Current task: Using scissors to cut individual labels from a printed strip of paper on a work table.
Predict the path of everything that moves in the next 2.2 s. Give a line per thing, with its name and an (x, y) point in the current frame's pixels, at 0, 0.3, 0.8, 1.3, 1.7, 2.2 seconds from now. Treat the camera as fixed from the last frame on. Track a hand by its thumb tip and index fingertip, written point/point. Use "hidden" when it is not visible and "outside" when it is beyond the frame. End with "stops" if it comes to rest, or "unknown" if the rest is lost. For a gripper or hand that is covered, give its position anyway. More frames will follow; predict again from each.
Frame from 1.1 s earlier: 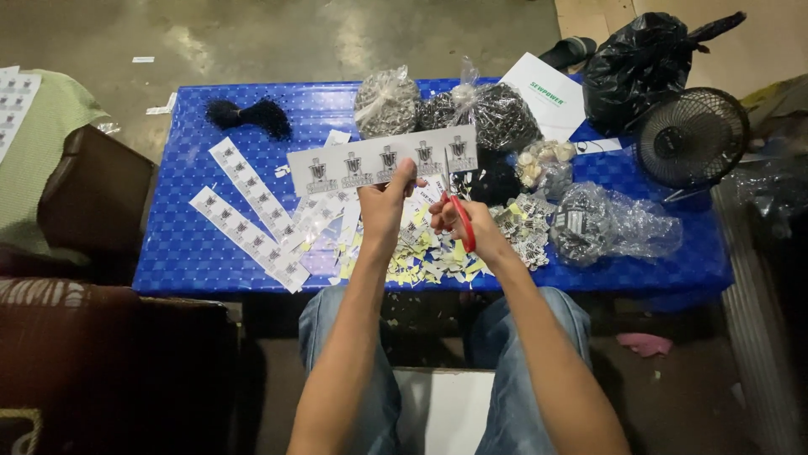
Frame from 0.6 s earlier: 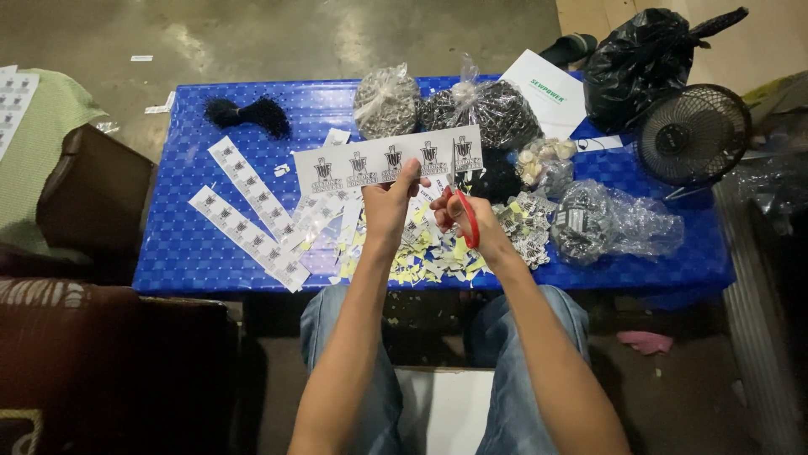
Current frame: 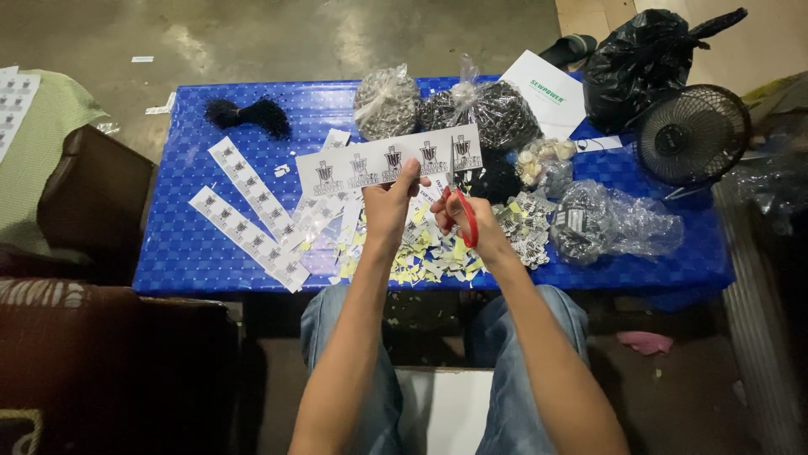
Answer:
white printed label strip: (389, 161) (389, 160) (389, 159) (400, 164) (400, 163) (405, 168)
right hand: (447, 191)/(430, 215) (445, 192)/(438, 221) (440, 198)/(443, 224) stops

